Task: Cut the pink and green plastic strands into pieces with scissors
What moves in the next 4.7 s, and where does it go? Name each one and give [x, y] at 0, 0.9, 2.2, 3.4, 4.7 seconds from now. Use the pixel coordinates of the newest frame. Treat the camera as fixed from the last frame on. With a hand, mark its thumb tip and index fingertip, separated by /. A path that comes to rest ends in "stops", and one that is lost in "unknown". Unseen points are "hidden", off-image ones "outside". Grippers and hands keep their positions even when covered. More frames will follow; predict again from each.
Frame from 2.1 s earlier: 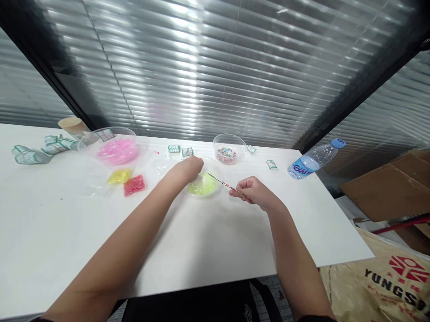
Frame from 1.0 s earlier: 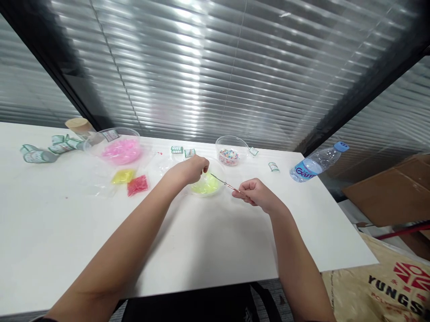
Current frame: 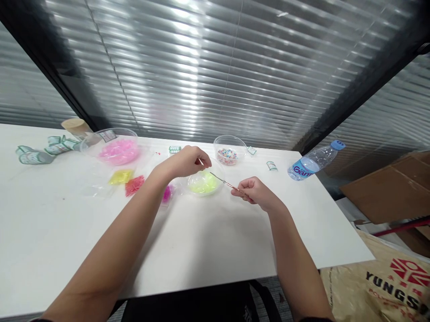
left hand: [203, 167]/[210, 169] [210, 172]/[223, 158] [214, 175]/[223, 166] [199, 175]/[201, 175] [213, 169]/[216, 169]

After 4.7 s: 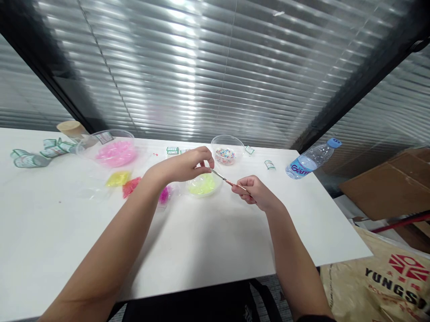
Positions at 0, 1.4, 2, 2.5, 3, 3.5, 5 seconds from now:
left hand: [210, 169]/[214, 170] [204, 179]/[208, 176] [202, 183]/[209, 180] [202, 182]/[205, 184] [207, 172]/[208, 170] [213, 164]/[212, 163] [208, 168]/[207, 166]
right hand: [229, 189]/[247, 193] [225, 193]/[246, 196] [236, 191]/[256, 194] [236, 190]/[255, 193] [232, 190]/[252, 195] [230, 190]/[250, 194] [230, 190]/[247, 195]

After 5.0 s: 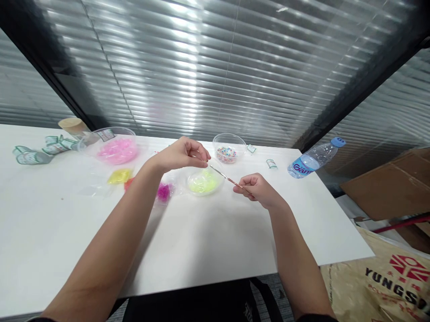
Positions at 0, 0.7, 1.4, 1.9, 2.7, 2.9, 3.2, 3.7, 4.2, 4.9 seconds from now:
thin green plastic strand: [209, 164] [212, 170] [214, 171] [210, 172] [208, 166] [209, 167] [212, 170] [212, 171] [204, 167] [204, 171]
left hand: [209, 166]/[208, 164] [214, 171]/[215, 170] [213, 172]/[216, 172] [210, 173]/[213, 171] [208, 168]/[210, 166] [208, 169]/[213, 166] [212, 174]/[217, 171] [212, 176]/[217, 174] [201, 172]/[208, 172] [197, 185]/[201, 184]

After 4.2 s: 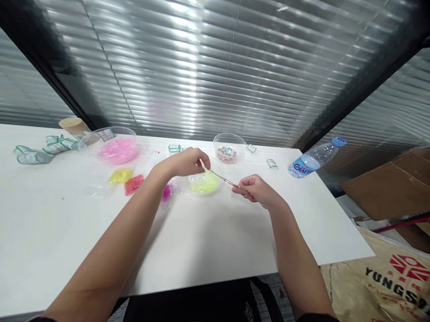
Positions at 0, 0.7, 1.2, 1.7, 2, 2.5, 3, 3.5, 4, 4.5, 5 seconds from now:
thin green plastic strand: [204, 167] [205, 171] [205, 174] [211, 169] [210, 168] [205, 163] [210, 165] [214, 172] [214, 173] [203, 167] hidden
left hand: [201, 172]/[209, 172] [197, 185]/[202, 184] [201, 174]/[202, 175] [210, 169]/[208, 174] [210, 168]/[207, 174] [209, 173]/[211, 168] [212, 173]/[216, 171] [214, 174]/[217, 173] [215, 176]/[216, 174] [201, 174]/[207, 172] [195, 182]/[200, 179]
right hand: [230, 190]/[250, 193] [231, 188]/[252, 191] [234, 188]/[252, 191] [232, 188]/[252, 192] [232, 188]/[251, 193] [232, 188]/[250, 194] [230, 189]/[248, 194] [229, 196]/[249, 197] [228, 198]/[248, 198] [228, 199]/[248, 199] [227, 194]/[237, 185]

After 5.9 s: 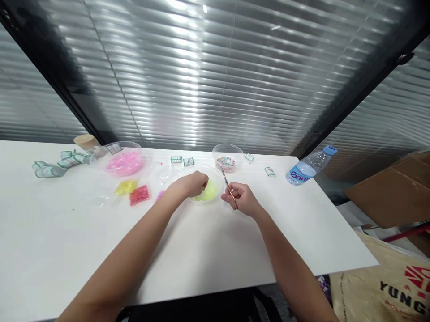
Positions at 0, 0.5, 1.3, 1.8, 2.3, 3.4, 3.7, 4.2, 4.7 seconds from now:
rose-gold scissors: [229, 189] [218, 203] [210, 208] [210, 208] [209, 208] [214, 201] [214, 199] [219, 193] [226, 186]
left hand: [198, 191]/[202, 192] [197, 183]/[199, 187] [196, 187]/[195, 175] [198, 190]/[196, 177] [197, 190]/[196, 177] [194, 188]/[200, 187] [199, 185]/[201, 186] [184, 157]/[189, 157] [191, 168]/[193, 168]
right hand: [220, 196]/[232, 199] [208, 209]/[217, 214] [201, 216]/[212, 221] [199, 216]/[213, 221] [199, 215]/[212, 221] [204, 207]/[213, 214] [204, 205]/[214, 212] [209, 197]/[217, 204] [217, 187]/[223, 196]

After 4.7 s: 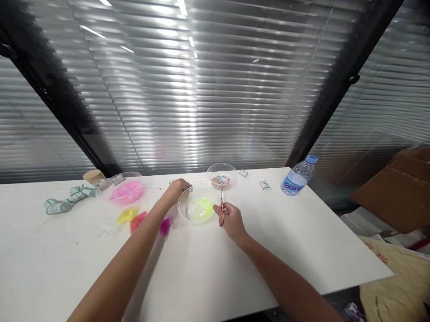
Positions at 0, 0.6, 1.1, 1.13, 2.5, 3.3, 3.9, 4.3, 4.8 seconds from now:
rose-gold scissors: [222, 204] [231, 198] [227, 202] [228, 202] [232, 199] [213, 220] stops
clear bowl of green strands: [198, 206] [207, 200] [203, 202] stops
green and white label: [189, 189] [199, 197] stops
left hand: [189, 190]/[192, 190] [198, 199]/[199, 198] [183, 192]/[187, 191] [183, 193]/[188, 192] [199, 208]/[206, 205] [200, 201]/[203, 199] [199, 201]/[201, 204] [198, 201]/[201, 200] [197, 200]/[202, 196]
right hand: [213, 206]/[220, 215] [224, 201]/[227, 208] [220, 202]/[223, 211] [220, 203]/[223, 211] [222, 203]/[229, 205] [205, 227]/[213, 226] stops

